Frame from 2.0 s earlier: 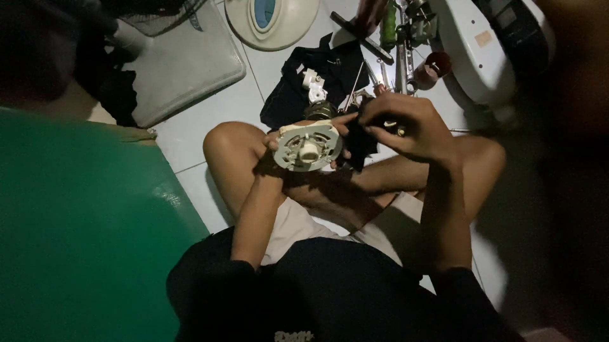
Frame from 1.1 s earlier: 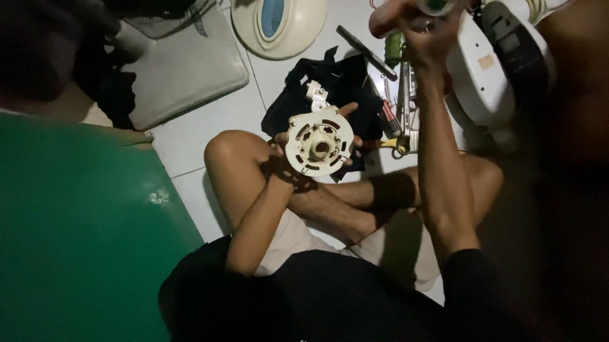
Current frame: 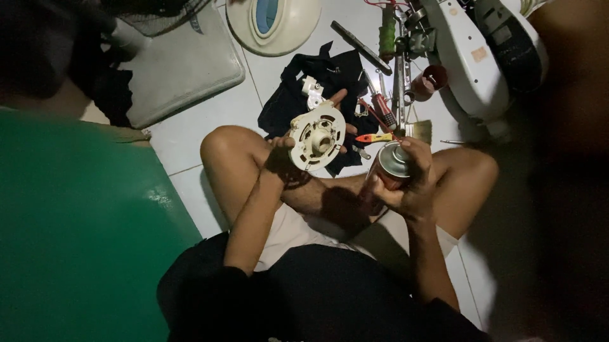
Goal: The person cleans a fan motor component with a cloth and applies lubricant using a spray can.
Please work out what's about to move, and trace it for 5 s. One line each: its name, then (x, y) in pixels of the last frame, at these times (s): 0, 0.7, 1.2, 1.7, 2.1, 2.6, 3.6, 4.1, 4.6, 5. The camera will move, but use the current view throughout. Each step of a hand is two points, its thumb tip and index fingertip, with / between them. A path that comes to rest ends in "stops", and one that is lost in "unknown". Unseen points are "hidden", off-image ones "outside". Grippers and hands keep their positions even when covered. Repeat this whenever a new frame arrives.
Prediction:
round cream fan motor cover: (317, 138) (305, 140) (304, 143) (305, 143) (304, 146) (307, 146) (332, 125) (344, 128) stops
red spray can: (387, 175) (389, 24) (367, 7) (366, 8) (369, 5) (365, 27) stops
black wiping cloth: (346, 152) (346, 152) (346, 152) (346, 152) (346, 152) (358, 119) (346, 132) (375, 147) (362, 160) (356, 154)
left hand: (289, 145)/(334, 92) (294, 154)/(325, 104) (297, 163)/(319, 117) (303, 161)/(319, 120) (303, 162)/(315, 125) (302, 158)/(311, 128) (354, 165)/(335, 84) (367, 155)/(345, 98) (351, 145)/(341, 101) (355, 145)/(343, 98)
right hand: (372, 173)/(403, 145) (372, 26)/outside outside outside outside (371, 121)/(376, 108) (352, 140)/(346, 128) (388, 144)/(389, 144) (363, 147)/(368, 138) (361, 149)/(363, 141)

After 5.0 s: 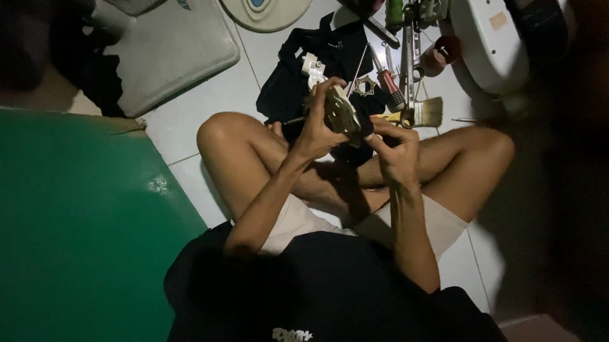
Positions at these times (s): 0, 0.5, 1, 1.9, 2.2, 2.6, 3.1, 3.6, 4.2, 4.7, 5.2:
round cream fan motor cover: (343, 112) (355, 115) (340, 108) (333, 113) (333, 114) (328, 114) (326, 109) (330, 115) stops
black wiping cloth: (360, 143) (379, 141) (359, 140) (355, 142) (354, 143) (351, 142) (347, 137) (346, 143) stops
left hand: (358, 132)/(345, 81) (371, 135)/(349, 76) (355, 116)/(338, 86) (358, 123)/(323, 108) (362, 126)/(322, 110) (345, 119)/(311, 105) (353, 126)/(318, 101) (350, 133)/(319, 106) (354, 125)/(322, 103) (347, 126)/(320, 98) (353, 119)/(330, 106)
right hand: (365, 135)/(367, 127) (395, 125)/(391, 125) (361, 128)/(369, 118) (366, 122)/(364, 118) (364, 123)/(361, 118) (362, 128)/(361, 121) (355, 128)/(353, 121) (356, 135)/(353, 132) (353, 136)/(351, 127) (352, 138)/(352, 126) (353, 130)/(354, 122)

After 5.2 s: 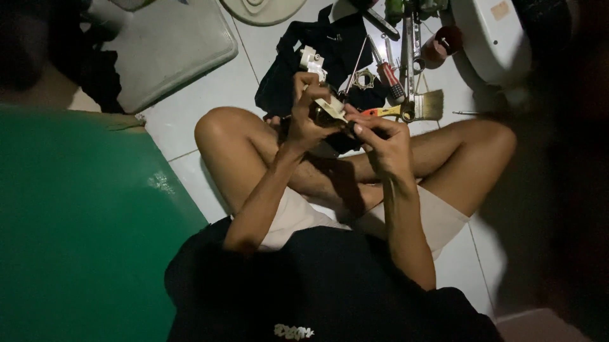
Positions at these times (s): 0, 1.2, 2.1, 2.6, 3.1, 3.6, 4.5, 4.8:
round cream fan motor cover: (330, 110) (344, 109) (348, 122) (350, 125) (353, 127) (349, 124) (355, 121) (354, 127)
black wiping cloth: (344, 140) (347, 136) (353, 139) (356, 141) (359, 143) (358, 143) (359, 139) (363, 142)
left hand: (353, 116)/(329, 103) (342, 120)/(347, 118) (356, 118)/(358, 121) (354, 122)/(358, 121) (356, 126)/(359, 126) (351, 123)/(361, 122) (354, 121)/(360, 116) (355, 123)/(364, 122)
right hand: (353, 127)/(353, 119) (353, 124)/(357, 118) (357, 131)/(365, 126) (356, 131)/(366, 127) (357, 134)/(366, 131) (354, 133)/(365, 128) (369, 129)/(383, 130) (364, 135)/(378, 134)

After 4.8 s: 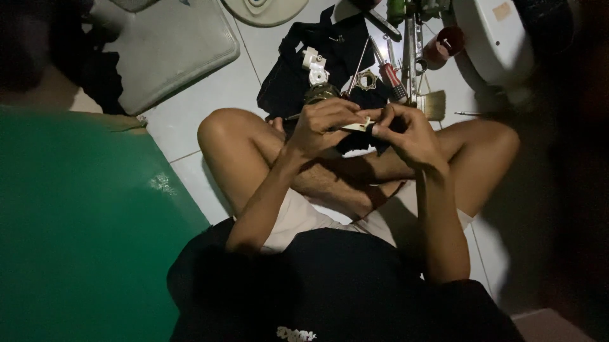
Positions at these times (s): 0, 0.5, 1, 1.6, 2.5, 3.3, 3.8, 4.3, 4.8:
round cream fan motor cover: (354, 125) (355, 123) (362, 90) (355, 125) (357, 124) (354, 124) stops
black wiping cloth: (364, 141) (365, 139) (357, 138) (383, 155) (373, 139) (368, 137) stops
left hand: (355, 121)/(364, 120) (353, 120)/(362, 119) (351, 98)/(351, 84) (358, 133)/(356, 108) (350, 129)/(355, 123) (352, 122)/(362, 122) (351, 125)/(356, 126) (353, 129)/(355, 127) (352, 126)/(356, 120)
right hand: (364, 133)/(378, 133) (376, 129)/(387, 128) (338, 130)/(350, 129) (377, 147)/(387, 147) (381, 129)/(385, 124) (369, 129)/(373, 125) (364, 131)/(370, 127) (366, 132)/(369, 128) (362, 131)/(365, 126)

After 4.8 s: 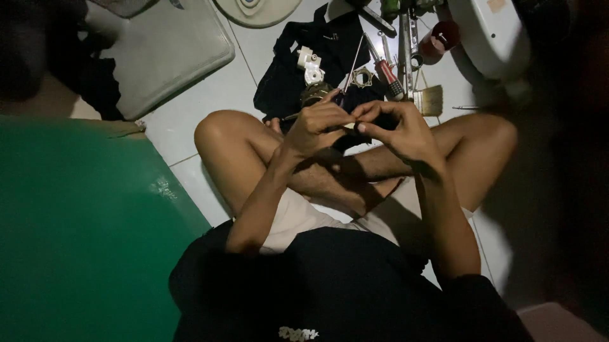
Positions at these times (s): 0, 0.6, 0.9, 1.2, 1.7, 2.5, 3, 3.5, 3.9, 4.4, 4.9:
round cream fan motor cover: (348, 125) (352, 125) (353, 128) (352, 126) (351, 122) (348, 118) (348, 117) (351, 119) (351, 119) (352, 118) (355, 115)
black wiping cloth: (360, 137) (358, 138) (358, 140) (358, 138) (356, 137) (354, 135) (353, 136) (356, 137) (356, 137) (357, 137) (372, 128)
right hand: (358, 131)/(361, 127) (361, 130)/(362, 125) (365, 132)/(364, 127) (363, 133)/(363, 128) (361, 130)/(360, 124) (360, 125)/(357, 115) (355, 124)/(356, 114) (361, 125)/(361, 118) (361, 121)/(362, 119) (364, 119)/(360, 118) (406, 97)/(398, 97)

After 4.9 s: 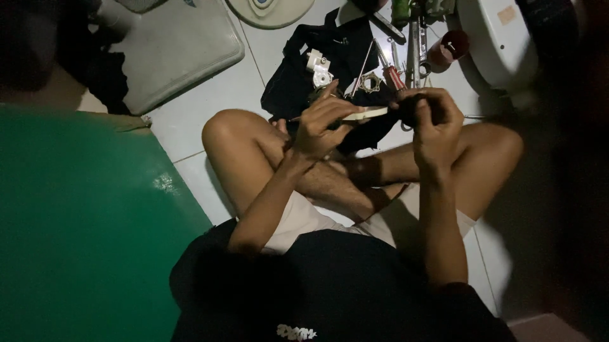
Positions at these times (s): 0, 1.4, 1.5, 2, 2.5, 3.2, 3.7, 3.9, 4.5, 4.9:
round cream fan motor cover: (362, 115) (353, 102) (348, 95) (352, 94) (348, 89) (339, 81) (350, 84) (353, 86) (364, 89) (365, 91)
black wiping cloth: (379, 128) (378, 138) (374, 139) (369, 119) (355, 118) (369, 109) (362, 119) stops
left hand: (355, 116)/(360, 111) (335, 87)/(337, 88) (326, 77)/(327, 74) (341, 90)/(346, 81) (359, 102)/(355, 72) (343, 92)/(342, 66) (344, 96)/(354, 81) (338, 89)/(345, 71) (349, 110)/(349, 95) (344, 94)/(335, 119)
right hand: (414, 99)/(406, 98) (401, 90)/(408, 87) (393, 96)/(394, 96) (417, 26)/outside (362, 97)/(378, 100) (409, 87)/(412, 84) (370, 110)/(375, 83) (380, 97)/(388, 86) (379, 107)/(381, 107) (386, 108)/(379, 124)

